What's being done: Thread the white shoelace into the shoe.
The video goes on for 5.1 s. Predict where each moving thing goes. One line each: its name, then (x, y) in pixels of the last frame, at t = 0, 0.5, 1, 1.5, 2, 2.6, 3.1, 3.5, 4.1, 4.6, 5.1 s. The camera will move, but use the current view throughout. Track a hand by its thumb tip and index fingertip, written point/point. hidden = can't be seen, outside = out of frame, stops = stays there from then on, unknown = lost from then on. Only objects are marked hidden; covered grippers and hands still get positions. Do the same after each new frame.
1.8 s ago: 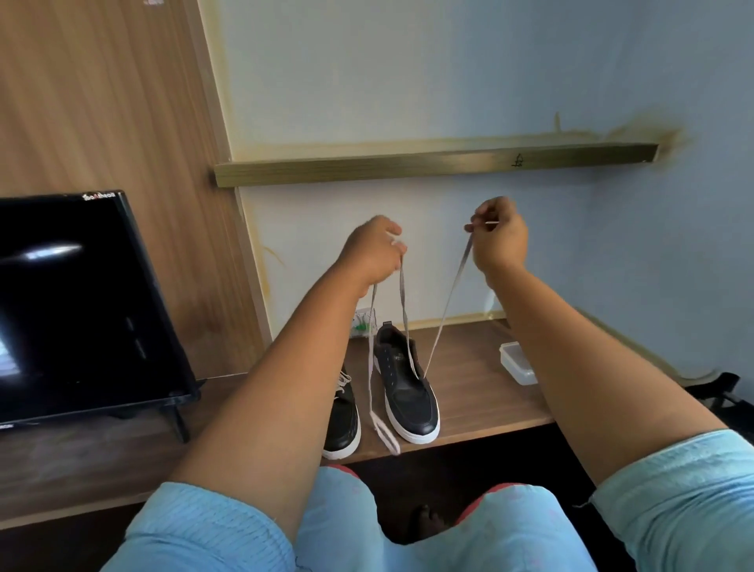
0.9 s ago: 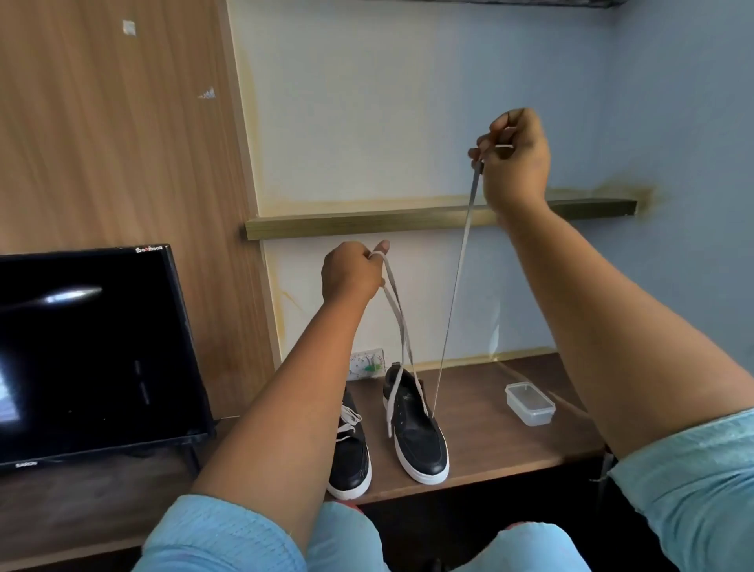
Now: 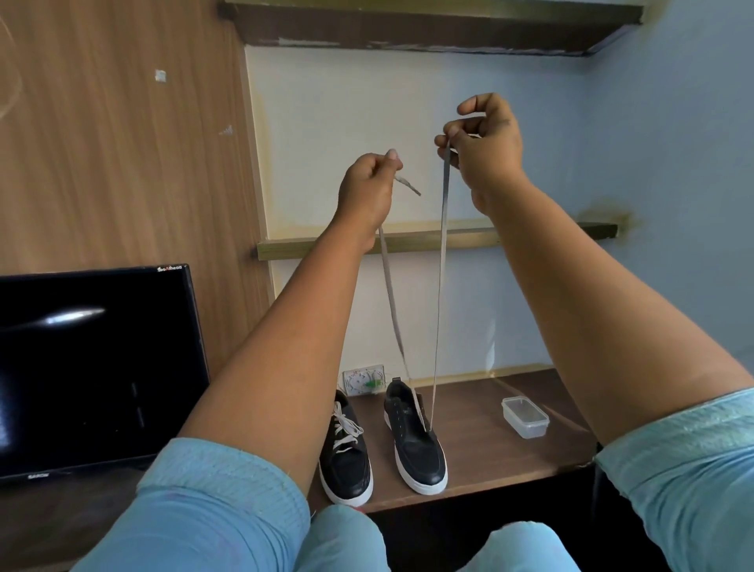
white shoelace: (428, 422) (429, 432) (427, 425) (429, 386) (431, 395) (424, 424) (413, 457) (416, 460) (413, 472) (411, 465) (390, 420)
left hand: (394, 154)/(396, 166) (394, 200)/(399, 157) (400, 138)/(409, 160) (424, 130)/(435, 133) (434, 125)/(441, 137) (401, 317)/(405, 320) (415, 405)/(419, 403) (407, 418)/(396, 418) (397, 437)/(401, 436) (357, 407)/(364, 402) (346, 387)/(349, 388)
right hand: (464, 139)/(461, 116) (468, 138)/(465, 118) (461, 121)/(468, 105) (444, 105)/(463, 86) (451, 101)/(475, 83) (464, 297)/(459, 289) (420, 396)/(408, 404) (421, 420)/(420, 420) (407, 438)/(401, 436) (405, 438)/(402, 437) (411, 441)/(401, 435)

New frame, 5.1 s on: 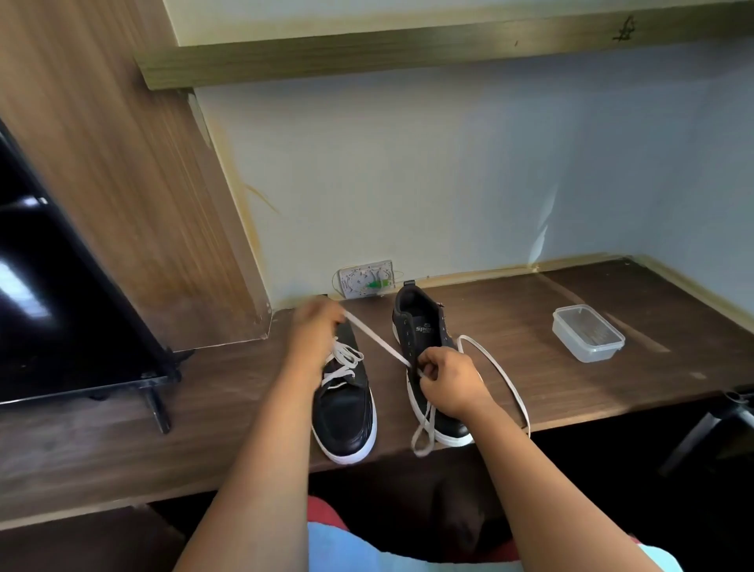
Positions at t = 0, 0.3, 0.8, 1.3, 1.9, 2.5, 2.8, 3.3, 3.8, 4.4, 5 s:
white shoelace: (401, 359) (409, 389) (402, 360) (424, 366) (436, 365) (452, 361) (462, 361) (460, 358) (465, 358) (484, 366) (417, 384)
left hand: (332, 309)/(336, 315) (392, 328)/(389, 346) (337, 317)/(330, 326) (351, 290)/(335, 315) (413, 357)/(400, 350) (419, 350)/(402, 351) (419, 356)/(412, 361) (422, 357)/(403, 341) (424, 367)/(412, 359) (409, 342)/(413, 343) (399, 355)/(408, 355)
right hand: (430, 378)/(416, 367) (428, 373)/(419, 366) (431, 366)/(418, 361) (463, 358)/(440, 344) (461, 360)/(461, 364) (465, 351)/(468, 357) (496, 359)/(491, 363) (474, 362)/(470, 357) (488, 356)/(489, 353) (411, 353)/(415, 354) (437, 349)/(430, 342)

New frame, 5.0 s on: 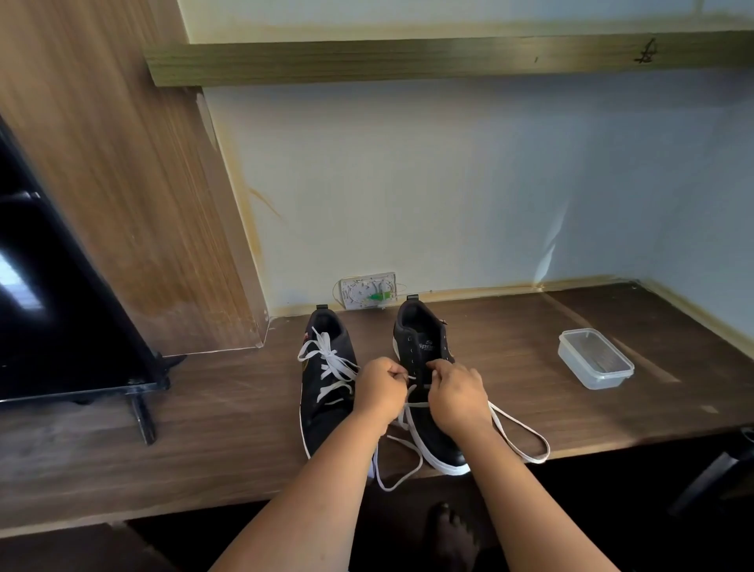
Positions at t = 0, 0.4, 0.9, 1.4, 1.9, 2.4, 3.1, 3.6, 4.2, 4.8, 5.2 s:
white shoelace: (417, 405) (416, 404) (418, 406) (434, 382) (413, 381) (430, 382) (425, 374) (430, 371) (427, 386) (441, 372) (437, 369)
left hand: (399, 373)/(408, 373) (401, 373)/(410, 373) (414, 360)/(404, 355) (399, 358)/(401, 368) (404, 354)/(404, 366) (402, 355)/(402, 369) (407, 355)/(405, 374) (425, 366)/(414, 390) (428, 341)/(437, 341) (424, 345)/(396, 340) (406, 321)/(414, 346)
right hand: (440, 369)/(432, 360) (436, 371)/(424, 360) (426, 372)/(421, 370) (541, 314)/(534, 310) (417, 368)/(420, 369) (518, 321)/(505, 322) (465, 331)/(452, 338) (474, 359)/(477, 361) (422, 403)/(402, 393) (474, 342)/(465, 371) (479, 354)/(477, 378)

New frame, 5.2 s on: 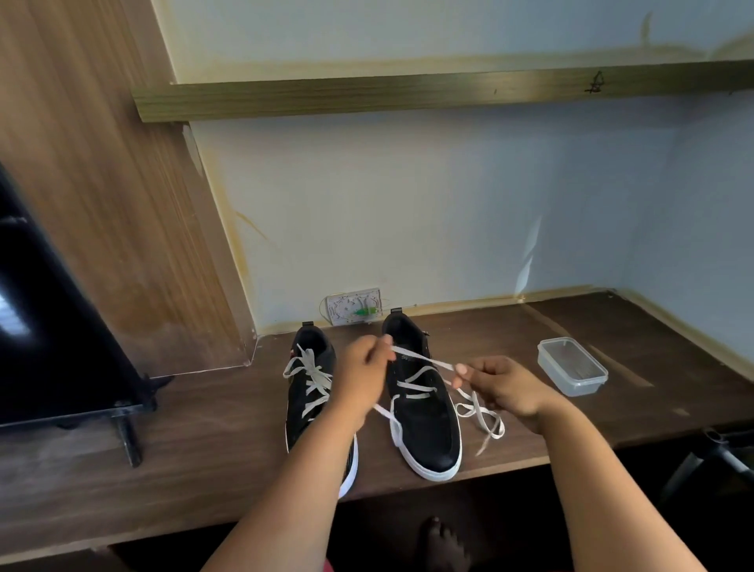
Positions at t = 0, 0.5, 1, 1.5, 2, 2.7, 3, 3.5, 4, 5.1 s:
white shoelace: (416, 381) (413, 382) (441, 386) (440, 405) (430, 391) (426, 389) (430, 388) (420, 386) (418, 382) (413, 386)
left hand: (385, 335)/(393, 359) (365, 350)/(369, 370) (430, 378)/(421, 393) (410, 368)/(418, 361) (414, 367)/(425, 372) (420, 372)/(426, 376) (421, 382)/(424, 373) (402, 348)/(405, 350) (358, 306)/(360, 304) (371, 319)/(370, 340)
right hand: (455, 365)/(454, 388) (468, 355)/(477, 352) (498, 324)/(493, 329) (448, 376)/(443, 375) (446, 376)/(440, 377) (439, 377)/(435, 374) (439, 382)/(436, 378) (452, 375)/(450, 367) (404, 441)/(439, 391) (415, 470)/(443, 403)

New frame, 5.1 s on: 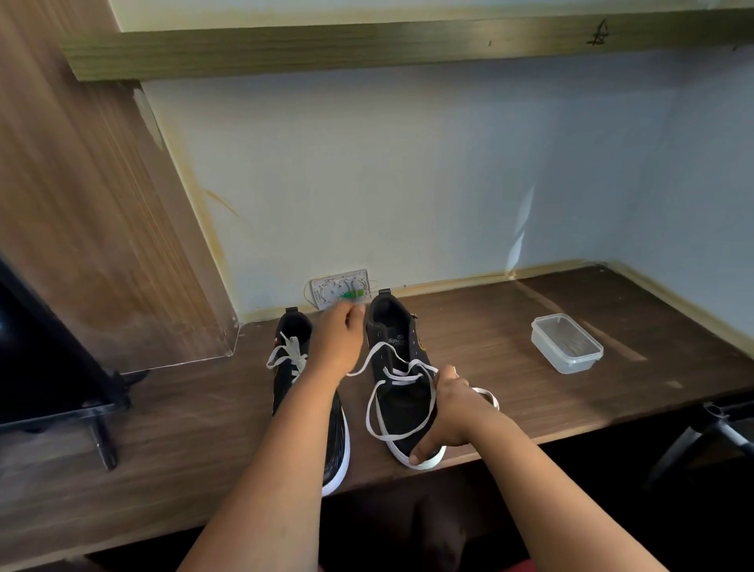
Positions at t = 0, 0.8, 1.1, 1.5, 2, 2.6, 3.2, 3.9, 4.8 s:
white shoelace: (405, 372) (405, 368) (401, 363) (400, 373) (407, 373) (399, 368) (398, 371) (398, 366) (392, 364)
left hand: (358, 303)/(358, 325) (345, 306)/(365, 305) (267, 279)/(279, 265) (355, 359)/(360, 343) (401, 355)/(398, 354) (365, 327)/(361, 334) (374, 345)/(364, 336) (375, 344)/(371, 352) (332, 318)/(340, 349)
right hand: (410, 459)/(437, 388) (410, 454)/(425, 397) (418, 463)/(432, 407) (414, 365)/(424, 372) (412, 356)/(411, 375) (397, 421)/(420, 378) (417, 360)/(418, 350) (437, 338)/(434, 342) (503, 320)/(492, 318)

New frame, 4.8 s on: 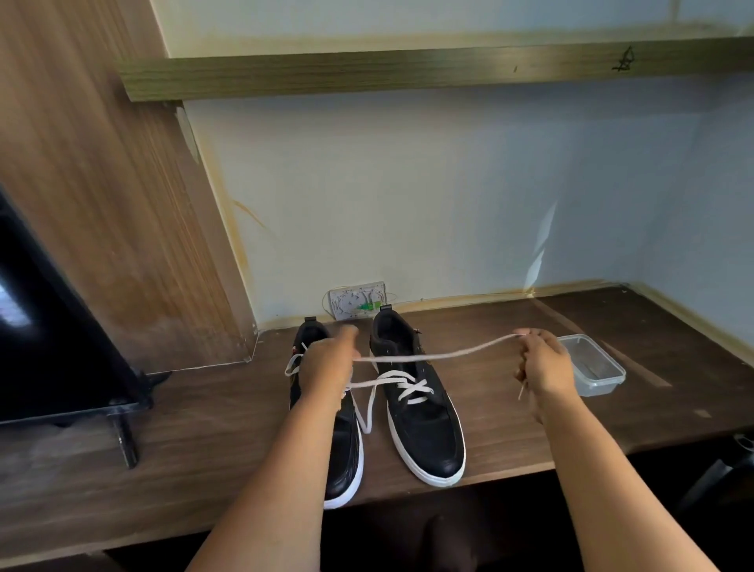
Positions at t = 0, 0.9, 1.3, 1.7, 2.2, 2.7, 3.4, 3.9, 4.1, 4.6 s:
white shoelace: (409, 377) (408, 385) (407, 383) (425, 381) (427, 385) (415, 386) (418, 381) (420, 380) (419, 381) (406, 388)
left hand: (351, 330)/(358, 360) (415, 358)/(419, 363) (398, 360)/(406, 359) (410, 366)/(411, 366) (414, 369)/(417, 368) (382, 353)/(408, 345) (385, 358)/(405, 344) (398, 361)/(403, 347) (399, 361)/(399, 342) (397, 345)/(394, 333)
right hand: (522, 338)/(510, 336) (414, 368)/(409, 363) (414, 371)/(421, 368) (429, 370)/(427, 368) (433, 365)/(426, 364) (499, 328)/(494, 327) (453, 346)/(470, 339) (479, 356)/(480, 363) (469, 367)/(479, 372) (394, 358)/(389, 358)

